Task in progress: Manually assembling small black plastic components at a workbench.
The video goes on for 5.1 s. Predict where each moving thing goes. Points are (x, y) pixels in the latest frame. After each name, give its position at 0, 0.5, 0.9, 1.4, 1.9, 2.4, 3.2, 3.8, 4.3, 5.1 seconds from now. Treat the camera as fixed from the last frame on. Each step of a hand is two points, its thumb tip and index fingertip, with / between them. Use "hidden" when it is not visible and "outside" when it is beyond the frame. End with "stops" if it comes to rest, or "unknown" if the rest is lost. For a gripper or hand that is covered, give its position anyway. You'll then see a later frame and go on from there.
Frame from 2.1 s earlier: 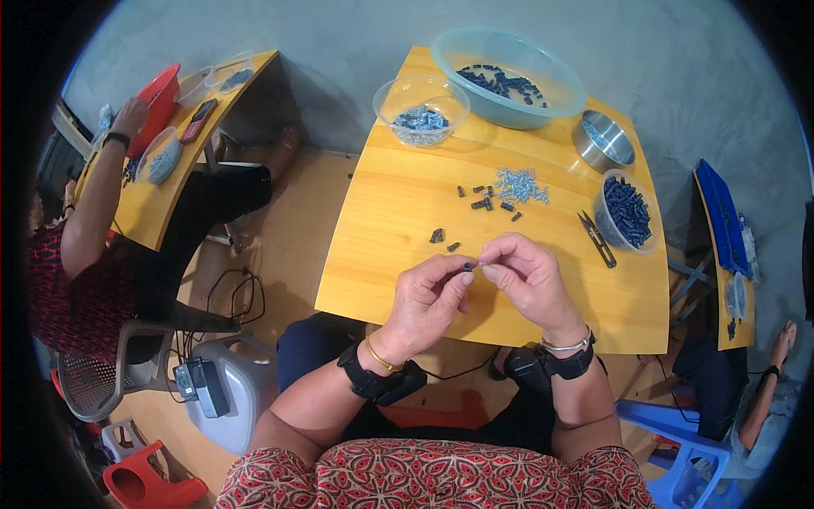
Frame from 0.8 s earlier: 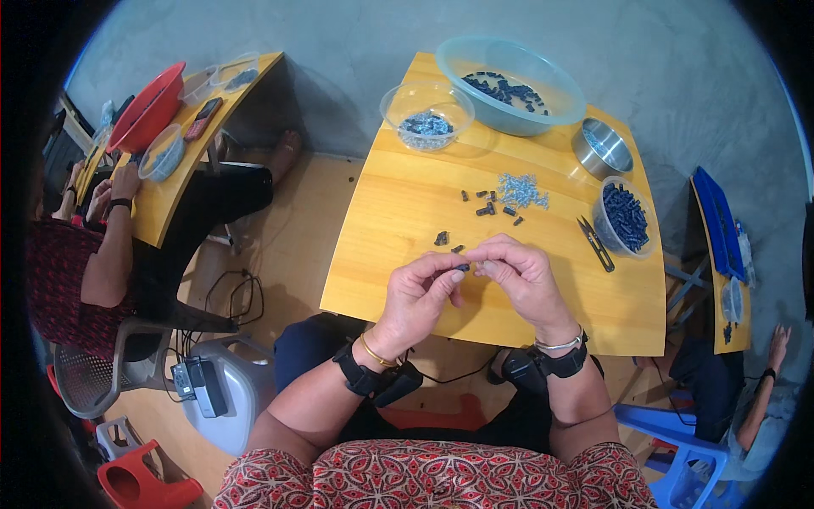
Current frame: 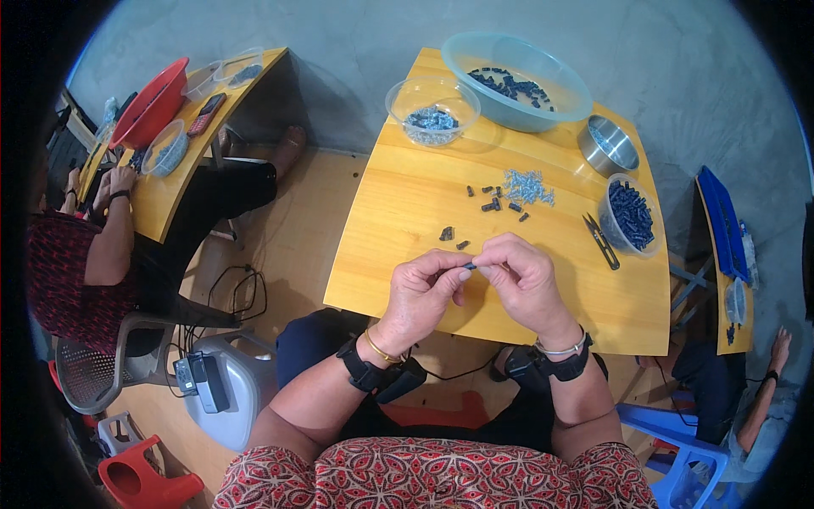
black plastic housing: (468, 266) (466, 263) (461, 260) (466, 266) (485, 283) (474, 262) (470, 263) (472, 269) (472, 275) (469, 266)
small black plastic tube: (524, 216) (524, 216) (524, 216) (524, 216) (524, 216) (522, 221) (482, 263) (479, 271) stops
left hand: (464, 274)/(472, 265) (460, 274)/(468, 266) (457, 269)/(464, 263) (461, 276)/(468, 270) (481, 290)/(484, 287) (468, 270)/(474, 266) (461, 271)/(470, 261) (464, 275)/(472, 266) (467, 277)/(474, 274) (468, 275)/(473, 263)
right hand: (482, 268)/(481, 264) (489, 263)/(480, 248) (489, 289)/(472, 255) (480, 291)/(472, 260) (539, 226)/(534, 218) (530, 230)/(527, 224) (489, 263)/(487, 262) (486, 274)/(485, 275) (477, 275)/(475, 277) (483, 284)/(486, 277)

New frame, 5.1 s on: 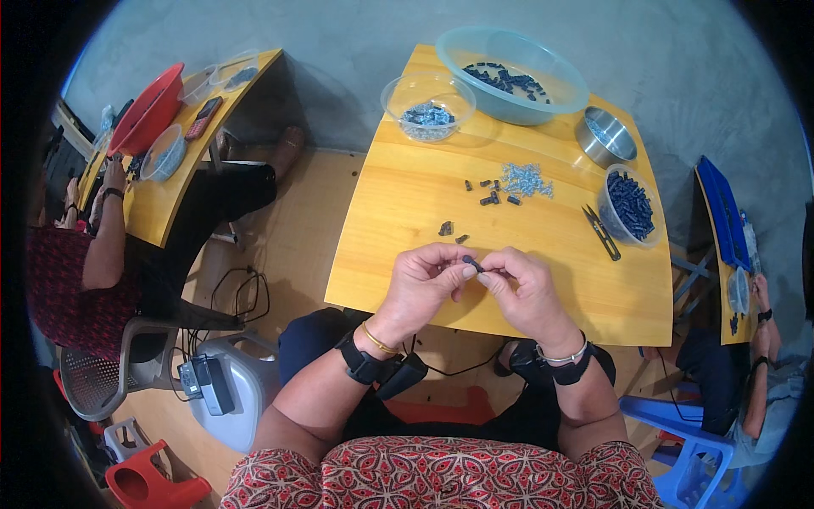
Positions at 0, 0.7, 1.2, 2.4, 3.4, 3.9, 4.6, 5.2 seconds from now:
black plastic housing: (468, 260) (477, 283) hidden hidden (523, 443) (530, 492) (552, 493) (536, 418)
small black plastic tube: (478, 267) hidden hidden hidden (542, 458) (549, 507) (567, 508) (550, 430)
left hand: (468, 269)/(472, 257) (469, 289)/(473, 284) (481, 303)/(483, 307) (474, 304)/(473, 306) (499, 443)/(502, 441) (502, 492)/(510, 484) (524, 504)/(525, 495) (518, 421)/(512, 416)
right hand: (482, 278)/(485, 270) (496, 278)/(497, 277) (495, 248)/(487, 243) (485, 253)/(484, 257) (537, 450)/(541, 448) (547, 499)/(560, 497) (564, 488)/(569, 493) (544, 428)/(552, 425)

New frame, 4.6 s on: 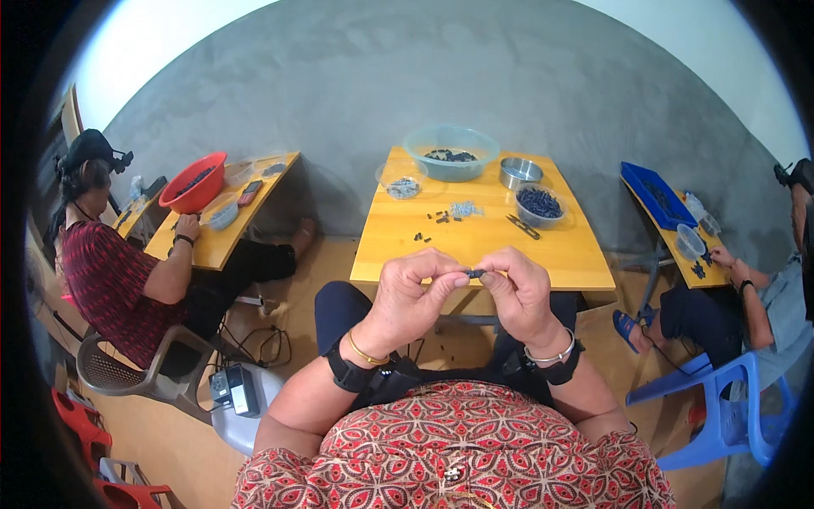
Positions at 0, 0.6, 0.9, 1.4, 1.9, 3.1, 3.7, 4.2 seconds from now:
black plastic housing: (473, 274) (469, 274) (520, 232) hidden hidden hidden hidden hidden
small black plastic tube: (482, 272) (476, 273) (525, 233) hidden hidden hidden hidden hidden
black plastic housing: (458, 219) (458, 219) (458, 219) (458, 219) (458, 223) (429, 249) stops
left hand: (460, 282)/(459, 278) (460, 279)/(459, 284) (432, 265)/(437, 275) (406, 256)/(413, 259) (414, 255)/(423, 256) (424, 254)/(432, 255) (423, 254)/(429, 250) (420, 253)/(426, 248)
right hand: (483, 276)/(484, 272) (476, 280)/(476, 271) (527, 237)/(527, 235) (484, 221)/(484, 219) (463, 229)/(465, 226) (465, 231)/(452, 221) (486, 229)/(481, 223) (480, 236)/(479, 233)

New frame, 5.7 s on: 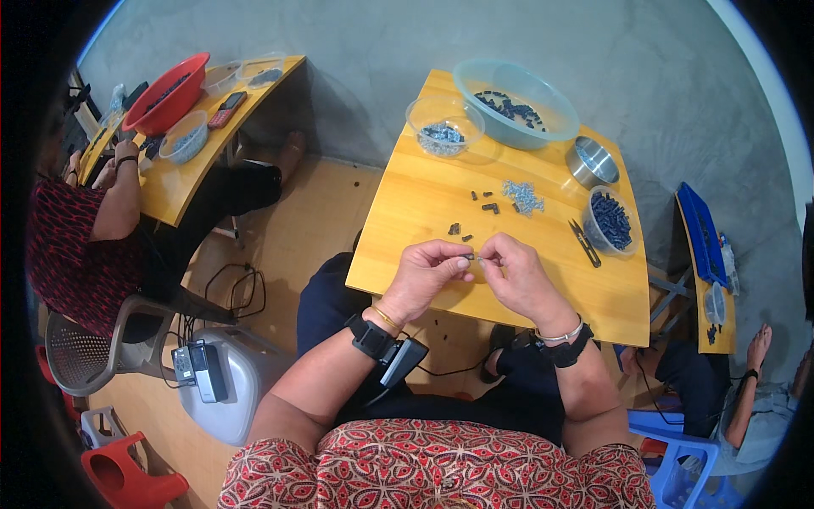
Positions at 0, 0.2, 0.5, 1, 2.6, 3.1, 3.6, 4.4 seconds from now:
black plastic housing: (469, 257) (471, 260) (473, 265) (473, 270) (458, 254) (453, 247) (457, 250) (459, 255)
small black plastic tube: (467, 238) (467, 238) (467, 238) (467, 238) (467, 238) (468, 244) (469, 252) (467, 259)
left hand: (461, 262)/(468, 254) (465, 266)/(471, 258) (465, 268)/(472, 263) (465, 273)/(472, 268) (453, 259)/(462, 255) (443, 249)/(453, 244) (447, 253)/(456, 245) (450, 260)/(458, 252)
right hand: (486, 264)/(489, 260) (486, 265)/(489, 262) (487, 270)/(489, 268) (480, 271)/(484, 272) (486, 267)/(480, 245) (475, 243)/(475, 236) (479, 253)/(475, 247) (474, 259)/(474, 259)

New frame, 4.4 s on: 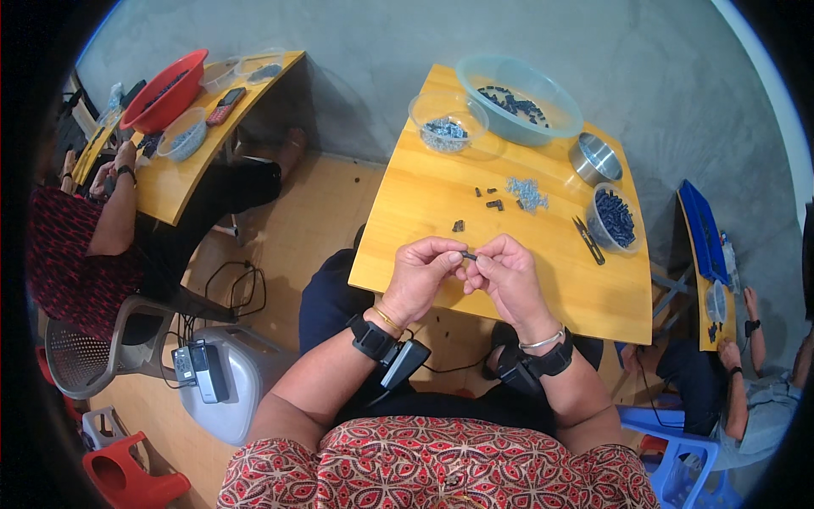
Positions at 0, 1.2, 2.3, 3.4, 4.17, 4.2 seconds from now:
black plastic housing: (463, 253) (467, 257) (467, 256) (488, 271) hidden hidden
left hand: (454, 258)/(462, 250) (457, 260)/(465, 253) (467, 265)/(474, 253) (484, 277)/(487, 271) (477, 279)/(477, 281) (475, 279)/(477, 281)
right hand: (479, 257)/(479, 257) (481, 261)/(481, 258) (478, 272)/(477, 268) (504, 277)/(504, 275) (489, 240)/(482, 232) (488, 241)/(481, 233)

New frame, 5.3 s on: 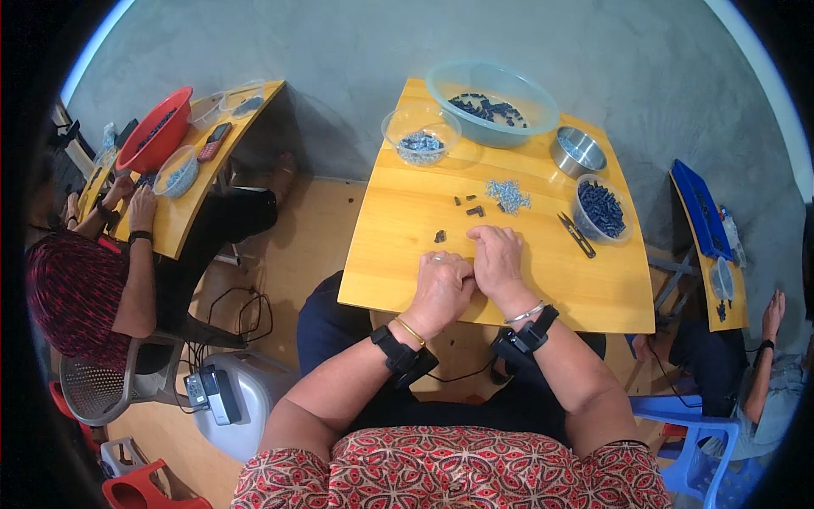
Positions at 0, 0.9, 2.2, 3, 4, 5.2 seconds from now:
left hand: (466, 280)/(463, 282) (473, 287)/(467, 288) (486, 259)/(492, 270) (471, 275)/(476, 276) (473, 283)/(475, 286) (429, 264)/(438, 265)
right hand: (479, 243)/(470, 238) (477, 248)/(471, 246) (505, 272)/(508, 261) (513, 257)/(508, 247) (501, 283)/(498, 269) (478, 214)/(477, 208)

